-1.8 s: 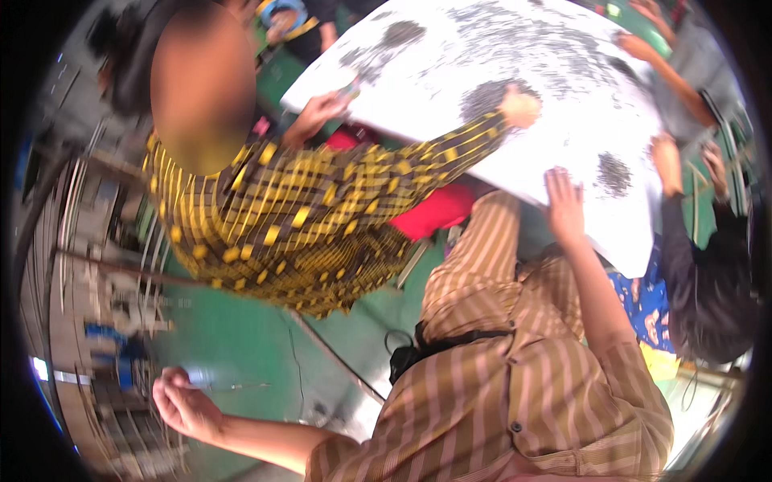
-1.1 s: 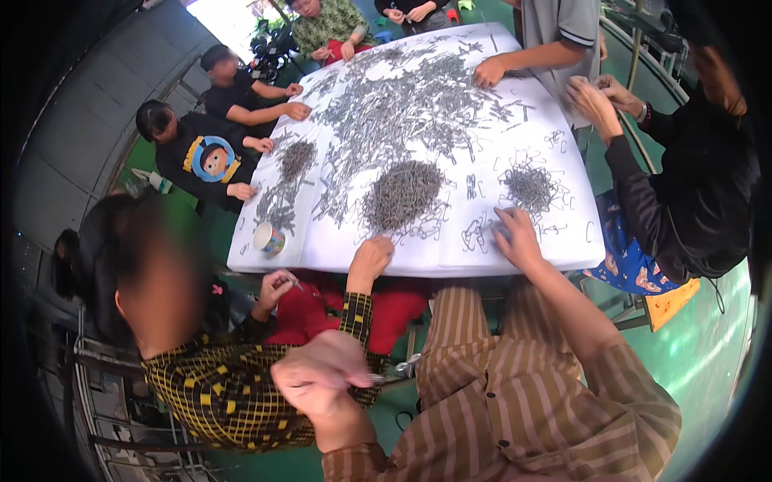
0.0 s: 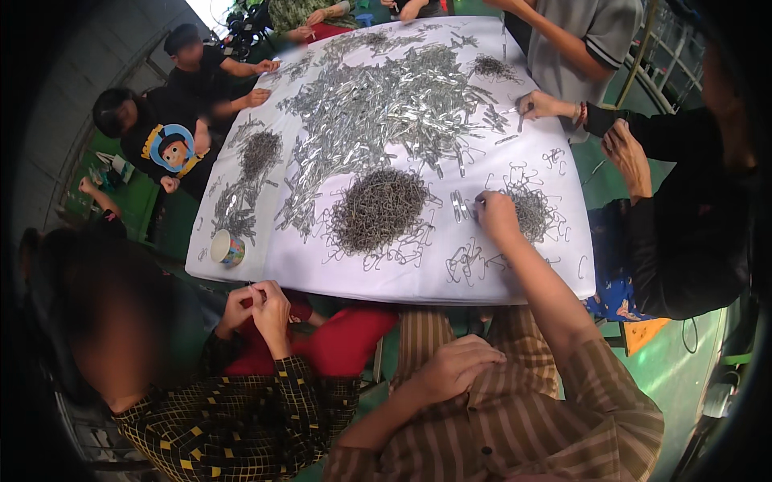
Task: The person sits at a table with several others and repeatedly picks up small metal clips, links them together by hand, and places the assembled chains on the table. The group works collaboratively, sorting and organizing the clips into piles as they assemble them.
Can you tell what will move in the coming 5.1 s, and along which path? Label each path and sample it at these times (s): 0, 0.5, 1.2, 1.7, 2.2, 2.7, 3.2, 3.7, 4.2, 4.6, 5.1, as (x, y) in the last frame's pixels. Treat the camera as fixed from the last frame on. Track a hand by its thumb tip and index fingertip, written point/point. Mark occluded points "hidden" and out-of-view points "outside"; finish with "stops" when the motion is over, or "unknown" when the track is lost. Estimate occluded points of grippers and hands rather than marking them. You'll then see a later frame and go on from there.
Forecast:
linked metal clip chain: hidden hidden hidden hidden (491, 346) (485, 347) (488, 347) (489, 342) (496, 332) stops
flat metal clip: (462, 205) (462, 205) (462, 205) (470, 200) (506, 299) (506, 301) (507, 303) (509, 305) (510, 310) stops
left hand: (486, 364)/(501, 357) (485, 363)/(498, 356) (482, 353)/(493, 349) (485, 351)/(495, 347) (494, 332)/(501, 327) (485, 338)/(490, 333) (482, 338)/(484, 335) (481, 338)/(483, 333) (473, 288)/(459, 256) (474, 259)/(477, 251) (481, 266)/(479, 256)
right hand: (479, 205)/(479, 203) (457, 206)/(464, 204) (468, 218)/(466, 212) (471, 209)/(474, 205) (497, 305)/(502, 303) (496, 314)/(503, 310) (496, 316)/(502, 314) (498, 316)/(505, 312) (500, 325)/(507, 320) (502, 325)/(507, 319) (498, 329)/(506, 326)

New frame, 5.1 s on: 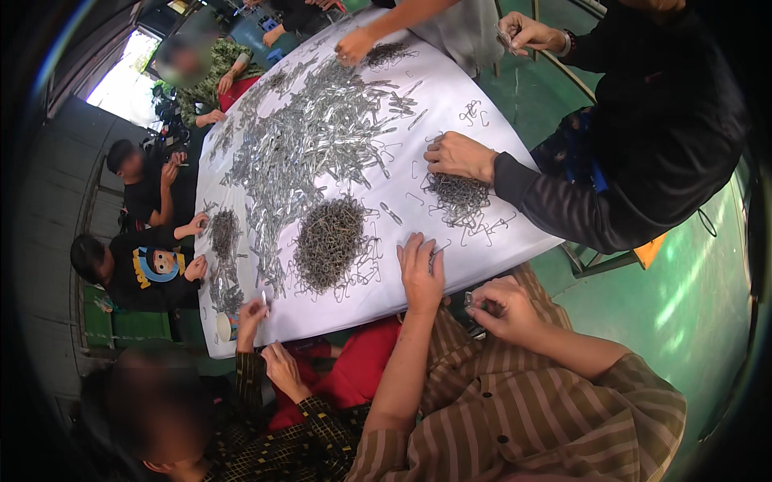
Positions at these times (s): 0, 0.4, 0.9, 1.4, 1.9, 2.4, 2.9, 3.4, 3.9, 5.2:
linked metal clip chain: (472, 318) (469, 323) (469, 324) (466, 322) (471, 323) (472, 317) (474, 317) (466, 318) hidden (441, 309)
flat metal clip: (391, 213) (391, 213) (391, 213) (391, 213) (391, 213) (391, 213) (391, 213) (391, 213) (393, 214) (434, 289)
bent wire hook: hidden hidden hidden hidden hidden hidden (451, 266) (454, 288) hidden hidden
left hand: (441, 253)/(436, 244) (455, 250)/(456, 237) (482, 253)/(481, 237) (447, 262)/(444, 247) (438, 250)/(436, 244) (471, 228)/(469, 229) (452, 276)/(450, 272) (451, 293)/(449, 290) (444, 315)/(441, 313) (435, 305)/(431, 305)
right hand: (471, 312)/(477, 307) (467, 318)/(469, 311) (468, 321)/(470, 314) (469, 323)/(470, 315) (473, 319)/(474, 312) (475, 317)/(477, 309) (475, 304)/(475, 296) (471, 309)/(469, 302) (405, 231)/(410, 222) (432, 281)/(435, 277)

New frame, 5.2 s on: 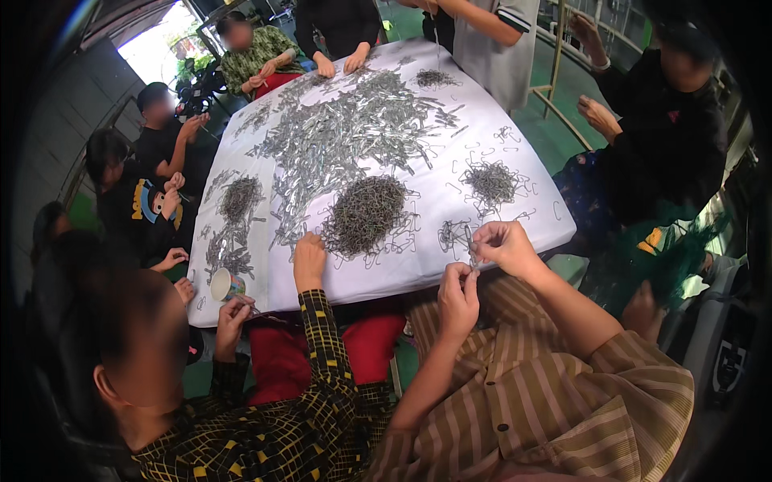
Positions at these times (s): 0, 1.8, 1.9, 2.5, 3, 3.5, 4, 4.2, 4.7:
linked metal clip chain: (474, 277) (463, 285) (461, 284) (459, 280) stops
flat metal clip: (473, 254) (458, 270) (457, 268) (451, 268) (449, 274) (448, 271) stops
left hand: (469, 273)/(466, 272) (467, 290)/(462, 289) stops
right hand: (473, 246)/(474, 244) (467, 219)/(439, 204) (460, 245)/(446, 226) (460, 275)/(455, 266) stops

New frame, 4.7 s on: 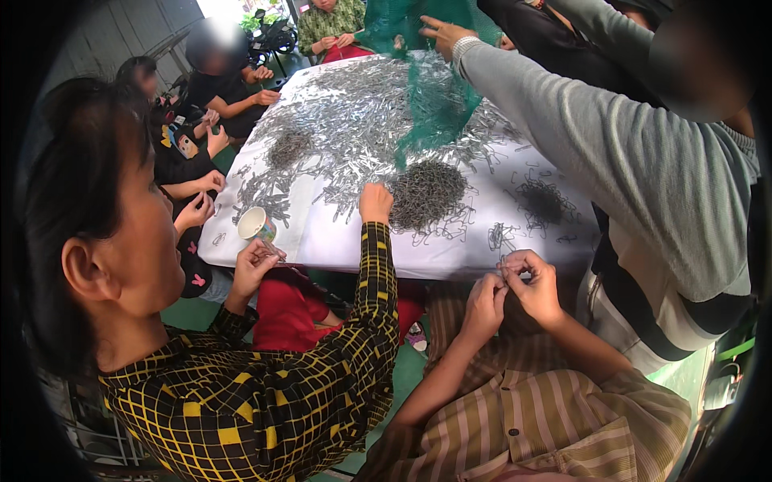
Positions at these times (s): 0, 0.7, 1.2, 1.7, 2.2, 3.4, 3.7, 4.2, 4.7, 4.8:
linked metal clip chain: (503, 276) (504, 275) (510, 273) (517, 280) (522, 288) (525, 289) (525, 284) (525, 288) stops
flat metal clip: (502, 263) (503, 265) (510, 264) (519, 270) (525, 275) hidden hidden hidden hidden hidden
left hand: (504, 287)/(499, 285) (503, 287)/(499, 284) (509, 285)/(504, 283) (514, 291)/(509, 289) (494, 282)/(494, 276) (477, 204)/(474, 201) (477, 212)/(467, 225) (478, 222)/(472, 228) (497, 203)/(496, 203) (493, 205)/(492, 206)
right hand: (508, 271)/(507, 263) (508, 271)/(509, 263) (517, 270)/(517, 264) (524, 275)/(524, 266) (530, 282)/(531, 273) (525, 296)/(529, 285) (528, 292)/(531, 281) (528, 297)/(531, 286) stops

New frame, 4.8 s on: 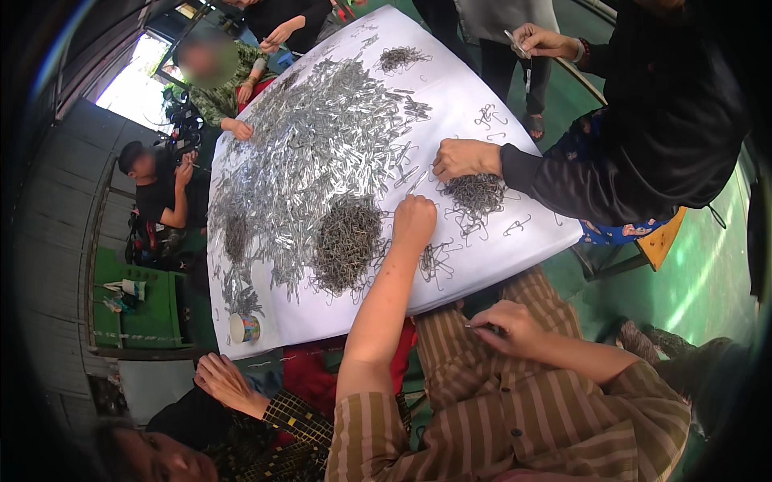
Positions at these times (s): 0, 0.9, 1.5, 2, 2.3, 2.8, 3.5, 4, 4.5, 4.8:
linked metal clip chain: (470, 327) (467, 330) (469, 330) (472, 328) (470, 329) (474, 325) (474, 313) (477, 311) (477, 322) (478, 320)
left hand: (424, 212)/(424, 212) (454, 262)/(449, 249) (452, 257)/(442, 245) (392, 264)/(388, 256) (395, 250)/(395, 251) (395, 246)/(392, 247) (457, 311)/(455, 306) (464, 306)/(465, 299) (469, 317)/(468, 316) unknown
right hand: (478, 334)/(475, 327) (475, 335)/(472, 329) (478, 334)/(473, 326) (479, 331)/(476, 324) (478, 331)/(475, 325) (482, 325)/(479, 320) (481, 309)/(481, 300) (480, 309)/(479, 302) (453, 225)/(444, 213) (424, 201)/(418, 191)

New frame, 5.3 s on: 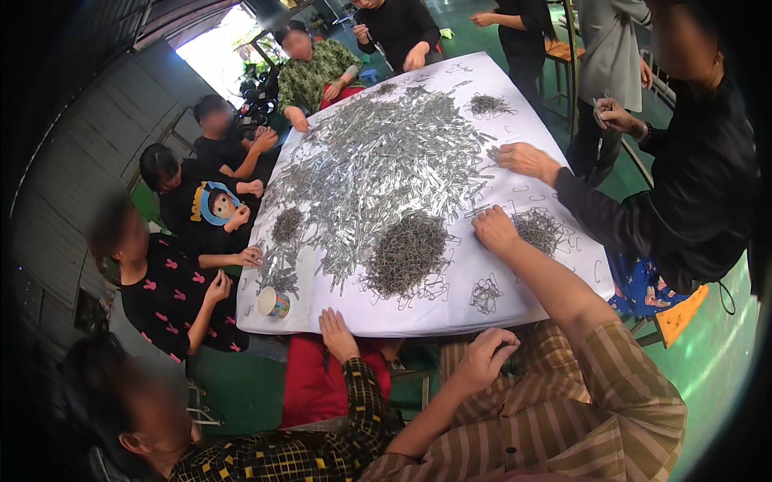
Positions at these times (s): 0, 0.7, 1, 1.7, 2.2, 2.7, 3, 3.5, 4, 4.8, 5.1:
linked metal clip chain: (517, 343) (520, 340) (518, 338) (525, 328) (522, 332) (525, 334) (522, 332) (514, 344) stops
flat metal clip: (479, 212) (525, 299) (521, 310) (528, 315) (526, 320) (533, 322) (528, 319) hidden hidden hidden hidden
left hand: (510, 346)/(511, 342) (513, 332)/(512, 328) (514, 336)/(511, 333) (463, 297)/(464, 293) (452, 253)/(450, 245) (417, 240)/(414, 235) (444, 249)/(446, 240) (465, 234)/(461, 216) (449, 243)/(450, 231) (504, 257)/(505, 256) (494, 264)/(494, 263)
right hand: (480, 227)/(480, 226) (522, 294)/(526, 288) (521, 309)/(525, 304) (523, 324)/(528, 319) (522, 329)/(527, 323) (525, 335)/(530, 329) (523, 335)/(526, 328) (514, 344)/(516, 337) stops

